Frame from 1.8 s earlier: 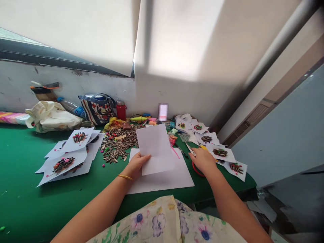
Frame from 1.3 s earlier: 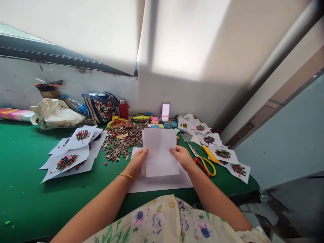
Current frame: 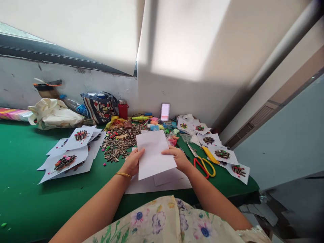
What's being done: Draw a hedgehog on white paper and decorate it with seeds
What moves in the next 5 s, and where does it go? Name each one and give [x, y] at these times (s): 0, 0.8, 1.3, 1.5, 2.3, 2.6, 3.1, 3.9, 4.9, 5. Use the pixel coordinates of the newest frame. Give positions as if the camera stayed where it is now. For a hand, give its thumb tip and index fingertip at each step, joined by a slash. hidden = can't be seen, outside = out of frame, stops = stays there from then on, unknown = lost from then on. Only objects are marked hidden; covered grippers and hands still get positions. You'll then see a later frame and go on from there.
white paper piece for folding and drawing: [155, 153] [150, 150] [156, 146] [158, 145] [163, 160] [163, 159] [163, 160] [163, 160] [160, 157] [157, 157]
left hand: [147, 149]/[147, 146] [141, 147]/[141, 143] [150, 155]/[152, 148] [148, 150]/[155, 147] [157, 161]/[157, 158] [155, 157]/[156, 156] [154, 155]/[155, 157] [153, 155]/[155, 157] [154, 156]/[155, 152] [156, 159]/[157, 154]
right hand: [165, 158]/[161, 154] [170, 160]/[167, 148] [166, 155]/[163, 154] [168, 150]/[166, 147] [165, 157]/[168, 155] [166, 155]/[168, 156] [165, 155]/[167, 156] [165, 155]/[166, 157] [165, 154]/[165, 156] [164, 154]/[163, 156]

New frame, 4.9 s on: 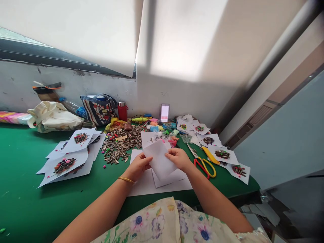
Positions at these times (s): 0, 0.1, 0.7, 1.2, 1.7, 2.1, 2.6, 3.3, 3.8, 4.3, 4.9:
white paper piece for folding and drawing: [160, 159] [157, 159] [160, 158] [159, 163] [160, 160] [163, 155] [160, 156] [157, 161] [160, 161] [164, 155] [160, 152]
left hand: [154, 158]/[155, 153] [157, 161]/[157, 156] [153, 156]/[152, 156] [147, 151]/[147, 153] [158, 162]/[158, 163] [155, 158]/[155, 161] [150, 154]/[152, 154] [151, 159]/[155, 156] [157, 162]/[161, 159] [149, 154]/[152, 156] [159, 153]/[163, 150]
right hand: [165, 155]/[165, 157] [164, 155]/[163, 157] [165, 154]/[166, 156] [163, 160]/[164, 161] [167, 156]/[167, 158] [170, 153]/[169, 156] [166, 157]/[166, 161] [165, 156]/[161, 158] [164, 159]/[161, 161] [179, 155]/[174, 156] [176, 154]/[172, 154]

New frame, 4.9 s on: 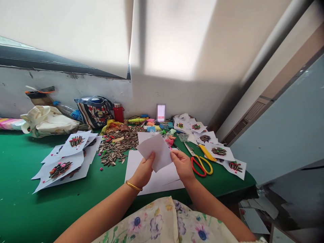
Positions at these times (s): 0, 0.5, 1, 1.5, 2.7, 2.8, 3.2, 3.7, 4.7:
red and yellow scissors: [197, 160] [195, 159] [195, 156] [171, 172] stops
white paper piece for folding and drawing: [156, 152] [140, 147] [140, 146] [135, 145] [141, 145] [141, 145] [140, 145] [143, 147] [147, 151]
left hand: [154, 153]/[158, 150] [140, 148]/[141, 146] [141, 149]/[139, 145] [136, 148]/[136, 144] [143, 149]/[141, 144] [142, 149]/[141, 144] [142, 148]/[140, 144] [145, 150]/[145, 146] [148, 153]/[150, 151]
right hand: [171, 153]/[167, 153] [199, 164]/[197, 155] [194, 161]/[195, 152] [177, 172]/[166, 170] [179, 164]/[164, 170] [178, 164]/[164, 170] [178, 163]/[165, 170] [180, 165]/[163, 171] [176, 164]/[163, 171]

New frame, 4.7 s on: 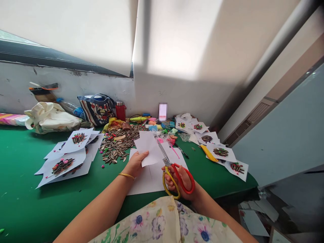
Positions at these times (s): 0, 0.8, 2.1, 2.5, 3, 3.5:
white paper piece for folding and drawing: [149, 149] [150, 150] [154, 153] [154, 153] [155, 156] [156, 157]
left hand: [150, 152]/[151, 149] [150, 152]/[151, 150] [154, 156]/[155, 154] [154, 157]/[156, 156] [156, 159]/[158, 157] [157, 159]/[158, 157]
right hand: [178, 164]/[165, 170] [180, 164]/[165, 171] [182, 164]/[172, 181] [182, 161]/[171, 175] [181, 160]/[172, 175] [180, 161]/[173, 178]

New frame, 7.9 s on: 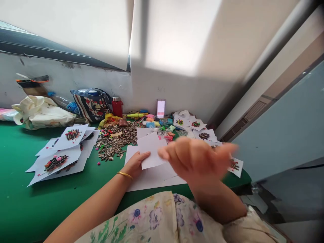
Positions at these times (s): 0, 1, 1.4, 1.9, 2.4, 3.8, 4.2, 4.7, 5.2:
white paper piece for folding and drawing: [152, 150] [162, 149] [170, 145] [181, 140] [179, 141] [151, 157] [153, 160] stops
white paper half sheet: [162, 172] [162, 172] [162, 172] [154, 163] [155, 166] hidden hidden hidden hidden
large white paper sheet: [153, 178] [153, 178] [153, 178] [156, 173] [155, 171] [157, 175] stops
black pen: hidden hidden hidden [180, 149] [180, 149] [180, 149] [179, 147] [177, 148] [158, 154]
left hand: [151, 153]/[153, 150] [144, 149]/[144, 144] [148, 147]/[150, 143] [135, 160]/[139, 155] [146, 186]/[154, 175] [147, 176]/[149, 155] [148, 174]/[148, 160] [149, 170]/[150, 161] [149, 173]/[149, 159]
right hand: [197, 137]/[183, 157] [170, 151]/[168, 148] [175, 148]/[174, 146] [179, 144]/[180, 144] [177, 145]/[177, 144] [155, 163]/[152, 154] [176, 146]/[176, 142] [179, 145]/[175, 141] [161, 158]/[155, 151]

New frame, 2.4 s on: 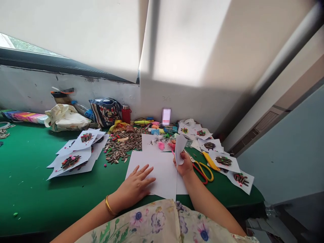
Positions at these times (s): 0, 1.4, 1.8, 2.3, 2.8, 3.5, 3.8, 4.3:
white paper piece for folding and drawing: [180, 149] [153, 163] [154, 165] stops
black pen: [183, 158] [183, 158] [182, 155] [180, 156] [160, 161] [164, 161] [162, 164] [161, 166]
left hand: [147, 191]/[155, 181] [149, 182]/[152, 161] [149, 180]/[151, 165] [150, 175]/[153, 166] [151, 178]/[152, 165] [150, 175]/[151, 163] [147, 172]/[151, 164] [146, 170]/[151, 164]
right hand: [180, 153]/[180, 152] [157, 170]/[155, 160] [180, 154]/[180, 150] [182, 153]/[178, 149] [163, 165]/[158, 158] [160, 160]/[156, 157] [155, 167]/[153, 166] [154, 169]/[152, 170]

